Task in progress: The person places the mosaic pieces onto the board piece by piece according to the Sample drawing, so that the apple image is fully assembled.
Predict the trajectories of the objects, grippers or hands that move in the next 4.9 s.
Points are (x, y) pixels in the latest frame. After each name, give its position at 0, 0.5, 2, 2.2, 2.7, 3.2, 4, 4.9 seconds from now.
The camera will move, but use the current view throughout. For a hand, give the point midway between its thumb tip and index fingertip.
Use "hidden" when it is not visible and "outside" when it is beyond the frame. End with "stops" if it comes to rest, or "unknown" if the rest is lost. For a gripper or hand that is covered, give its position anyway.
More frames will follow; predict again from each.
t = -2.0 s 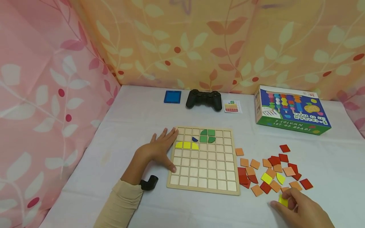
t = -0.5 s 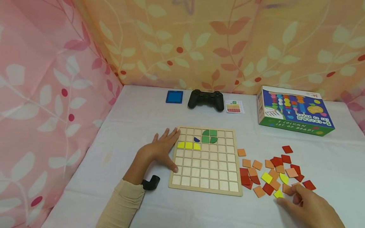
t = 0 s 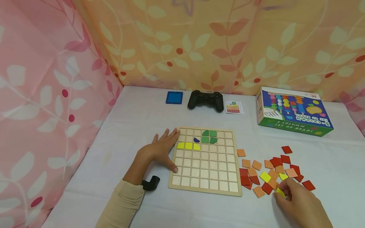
yellow square tile: (281, 193) (263, 170) (203, 148) stops
yellow square tile: (266, 177) (266, 177) (266, 177) (266, 177) (264, 175) (262, 172) (250, 152) (212, 148)
right hand: (277, 195) (261, 171) (203, 147) (203, 149) (219, 150) (260, 176) (246, 155) (213, 152)

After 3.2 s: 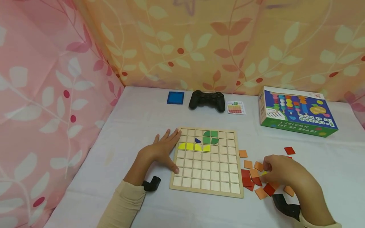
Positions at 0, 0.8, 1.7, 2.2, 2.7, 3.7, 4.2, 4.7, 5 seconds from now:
yellow square tile: (264, 174) (251, 153) (213, 148) stops
yellow quarter-circle tile: (286, 179) (286, 179) (286, 179) (286, 179) (287, 177) (274, 168) (251, 158) (226, 149) (221, 150)
right hand: (262, 177) (248, 156) (214, 153) (228, 162) (286, 181) (270, 170) (248, 158) (225, 148) (223, 152)

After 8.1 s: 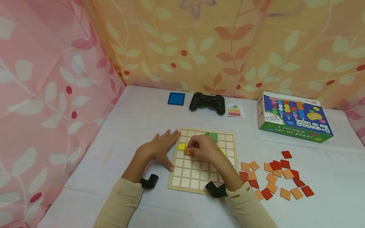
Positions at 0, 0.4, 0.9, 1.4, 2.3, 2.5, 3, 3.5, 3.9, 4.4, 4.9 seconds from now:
orange square tile: (188, 151) (179, 154) stops
orange square tile: (245, 167) (245, 167) (245, 167) (245, 166) (238, 161) (225, 159) (197, 155) (187, 155) stops
right hand: (188, 150) (180, 154) (197, 161) (242, 167) (236, 161) (224, 158) (197, 154) (187, 158) (208, 161) (256, 168) (250, 166)

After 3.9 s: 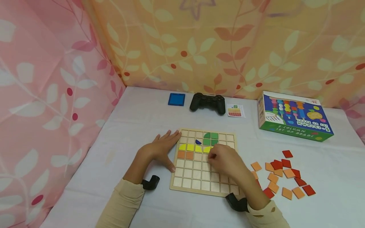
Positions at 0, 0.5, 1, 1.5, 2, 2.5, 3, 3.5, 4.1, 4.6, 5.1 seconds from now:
orange square tile: (256, 167) (255, 166) (251, 164) (242, 156) (214, 152) (198, 156) stops
orange square tile: (254, 175) (254, 175) (254, 175) (254, 175) (254, 175) (254, 175) (254, 175) (252, 176) (253, 176) (252, 174) (228, 156)
right hand: (209, 161) (257, 167) (251, 165) (241, 156) (212, 153) (197, 157) (210, 162) (248, 174) (251, 178) (251, 175) (226, 157)

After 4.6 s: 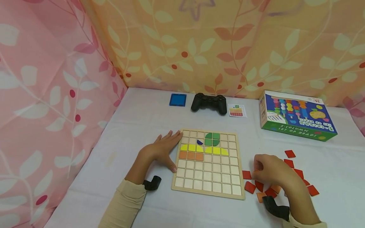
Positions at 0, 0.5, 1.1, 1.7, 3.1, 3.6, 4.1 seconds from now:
orange square tile: (254, 174) (230, 157) (208, 157) stops
orange square tile: (301, 193) (301, 193) (301, 193) (301, 193) (285, 187) (279, 186) (270, 179)
orange square tile: (288, 193) (288, 193) (288, 193) (288, 193) (288, 193) (272, 186) (266, 180)
right hand: (253, 176) (227, 158) (207, 158) (224, 166) (281, 188) (271, 186) (268, 182)

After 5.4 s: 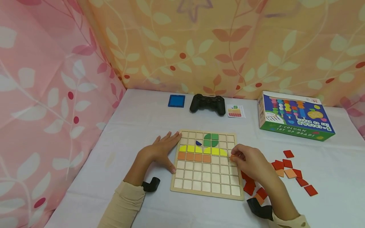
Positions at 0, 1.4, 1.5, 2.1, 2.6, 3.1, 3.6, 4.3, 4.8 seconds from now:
orange square tile: (233, 157) (216, 160) stops
orange square tile: (259, 199) (257, 198) (257, 198) (261, 192) (258, 189) (248, 171) (224, 160) stops

